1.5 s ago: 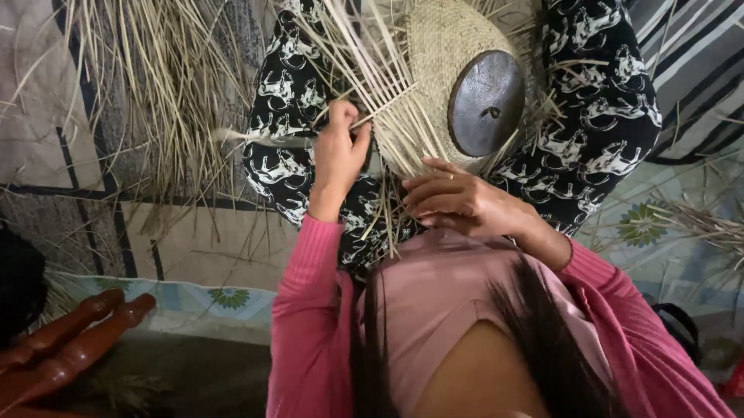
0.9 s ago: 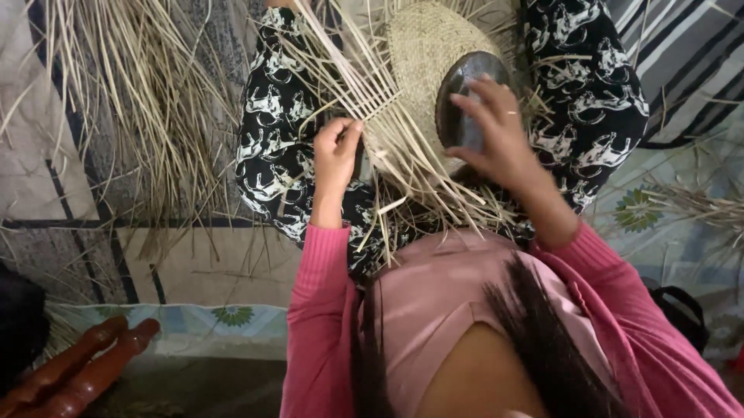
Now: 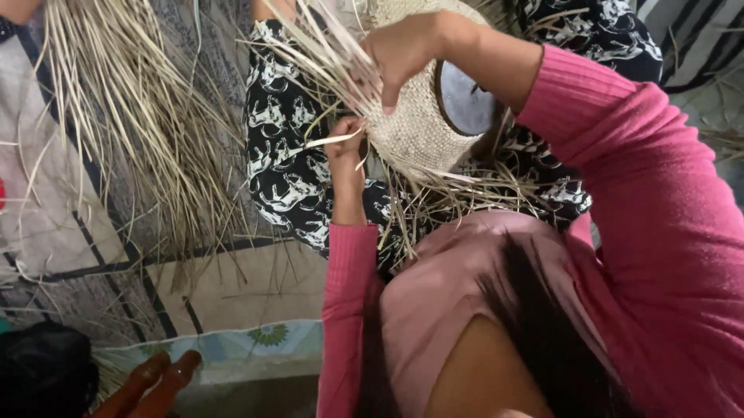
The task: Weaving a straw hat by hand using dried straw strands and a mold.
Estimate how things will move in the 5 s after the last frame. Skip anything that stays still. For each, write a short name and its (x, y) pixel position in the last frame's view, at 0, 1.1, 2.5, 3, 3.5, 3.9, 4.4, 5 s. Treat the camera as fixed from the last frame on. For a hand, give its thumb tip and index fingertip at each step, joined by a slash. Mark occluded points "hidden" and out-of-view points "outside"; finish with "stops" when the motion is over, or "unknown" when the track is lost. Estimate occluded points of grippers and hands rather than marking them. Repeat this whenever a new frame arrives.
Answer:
partly woven straw hat on a mold with a dark disc: (424, 99) (422, 72) (427, 62) (450, 65) (459, 116) (452, 77) (450, 113) (449, 82)
left hand: (364, 126)/(366, 121) (354, 113)/(360, 117) (376, 102)/(378, 108) (386, 122)/(386, 126) (399, 131)/(396, 127) (385, 128)/(390, 131) (398, 135)/(393, 126) (389, 126)/(391, 127)
right hand: (393, 112)/(372, 98) (371, 133)/(365, 125) (390, 127)/(377, 112) (387, 109)/(392, 110) (386, 124)/(401, 103) (406, 136)/(396, 133) (391, 109)/(398, 108) (410, 140)/(404, 134)

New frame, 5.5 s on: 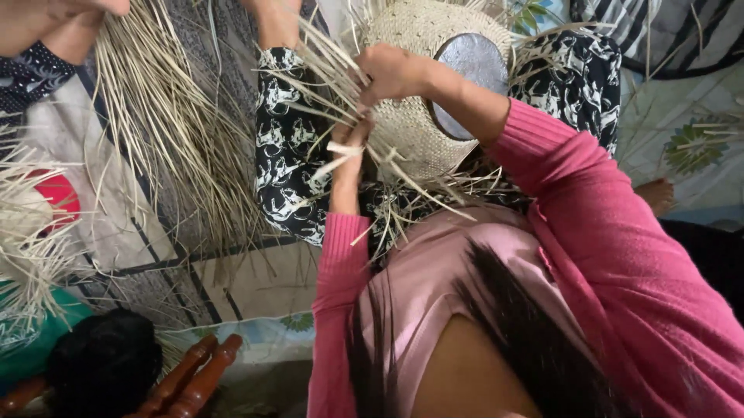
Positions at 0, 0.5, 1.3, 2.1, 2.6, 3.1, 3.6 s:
partly woven straw hat on a mold with a dark disc: (424, 102) (425, 72) (424, 105) (433, 80) (432, 76) (432, 83) (421, 77)
left hand: (371, 122)/(373, 112) (374, 115)/(377, 111) (379, 119)/(377, 104) (385, 116)/(384, 110) (381, 112)/(383, 108) (385, 117)/(386, 104) (376, 112)/(378, 106)
right hand: (366, 103)/(370, 94) (390, 124)/(385, 121) (372, 93)/(379, 83) (369, 95)/(380, 87) (379, 115)/(387, 103) (369, 99)/(372, 94) (377, 104)/(385, 108)

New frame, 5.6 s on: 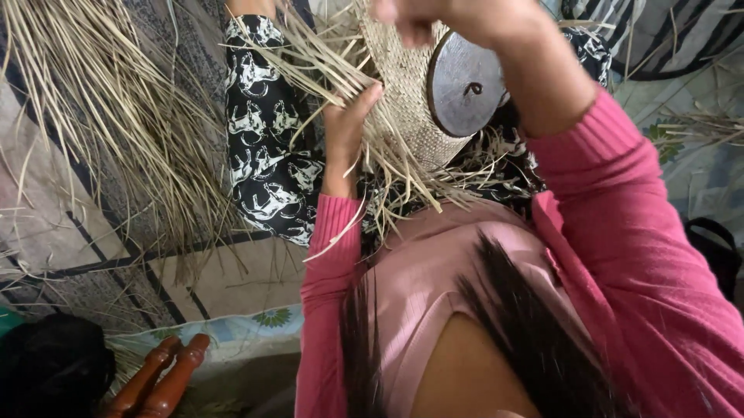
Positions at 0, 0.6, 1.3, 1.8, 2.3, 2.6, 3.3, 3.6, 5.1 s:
partly woven straw hat on a mold with a dark disc: (421, 84) (419, 81) (420, 90) (422, 93) (426, 93) (424, 105) (426, 104) (426, 92) (425, 96)
left hand: (375, 89)/(371, 99) (376, 92)/(373, 123) (386, 101)/(367, 85) (380, 96)/(344, 89) (384, 103)/(355, 94) (383, 97)/(363, 76) (382, 94)/(358, 75) (382, 94)/(361, 78) (387, 101)/(372, 80)
right hand: (388, 13)/(386, 23) (541, 166)/(525, 163) (382, 77)/(384, 74) (394, 68)/(406, 78) (388, 82)/(390, 81) (395, 53)/(411, 69) (392, 68)/(398, 80) (389, 77)/(394, 85) (393, 84)/(390, 81)

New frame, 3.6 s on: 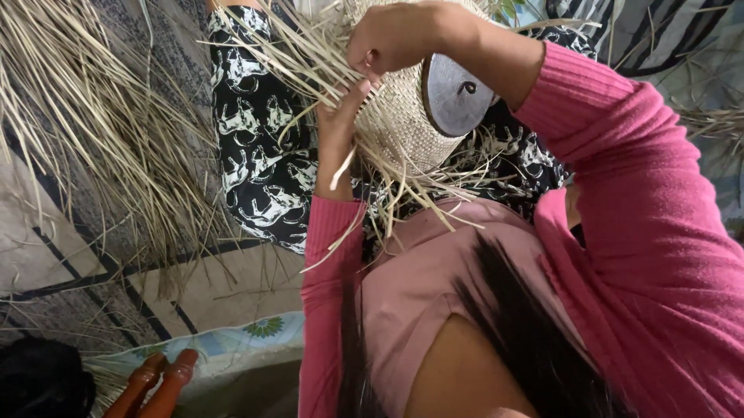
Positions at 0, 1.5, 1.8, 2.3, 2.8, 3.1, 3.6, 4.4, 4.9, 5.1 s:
left hand: (368, 87)/(345, 72) (372, 95)/(356, 74) (375, 95)/(350, 85) (374, 92)/(328, 103) (368, 92)/(369, 84) (366, 93)/(368, 83) (368, 87)/(375, 90) (364, 89)/(365, 83) (359, 86)/(360, 80) (358, 95)/(352, 91)
right hand: (373, 70)/(379, 77) (378, 77)/(375, 74) (372, 66)/(379, 76) (381, 69)/(390, 81) (375, 91)/(388, 82) (374, 86)/(380, 86) (377, 83)/(384, 88) (387, 105)/(395, 105) (506, 195)/(485, 191) (488, 135)/(483, 137)

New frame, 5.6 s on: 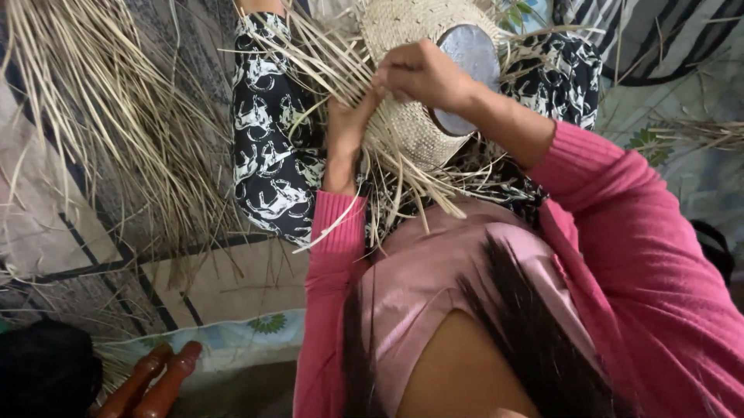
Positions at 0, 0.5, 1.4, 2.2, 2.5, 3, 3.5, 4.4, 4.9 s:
partly woven straw hat on a mold with a dark disc: (424, 79) (416, 75) (417, 82) (424, 88) (429, 88) (429, 91) (425, 87) (420, 81) (409, 82)
left hand: (382, 92)/(379, 94) (382, 97)/(379, 91) (380, 101)/(354, 68) (376, 98)/(356, 66) (383, 101)/(380, 92) (392, 101)/(349, 78) (385, 97)/(341, 65) (364, 106)/(344, 69) (258, 212)/(243, 193)

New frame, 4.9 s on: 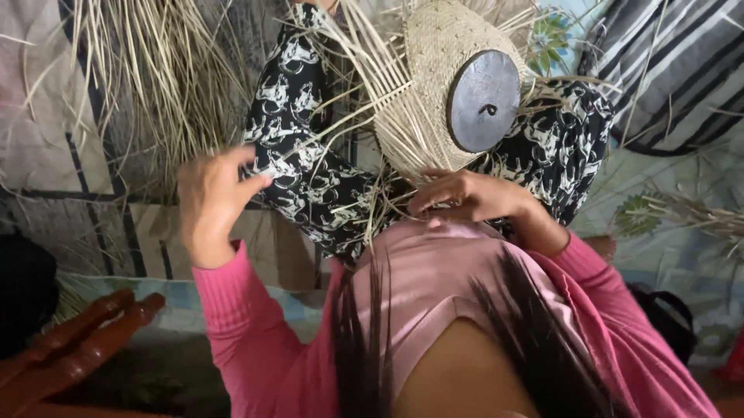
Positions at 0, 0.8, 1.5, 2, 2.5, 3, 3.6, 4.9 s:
partly woven straw hat on a mold with a dark disc: (444, 91) (441, 89) (447, 73) (442, 48) (438, 50) (452, 64) (444, 80) (445, 85)
left hand: (272, 178)/(261, 156) (368, 120)/(360, 127) (377, 107)/(377, 115) (367, 99)/(371, 109) (366, 94)/(367, 103) (373, 109)/(379, 113) (371, 114)/(368, 105) (370, 110)/(373, 107)
right hand: (429, 229)/(405, 221) (470, 172)/(460, 163) (459, 126)/(463, 93) (423, 124)/(412, 72) (431, 124)/(426, 120) (379, 103)/(376, 102) (371, 99)/(386, 99) (378, 97)/(393, 100)

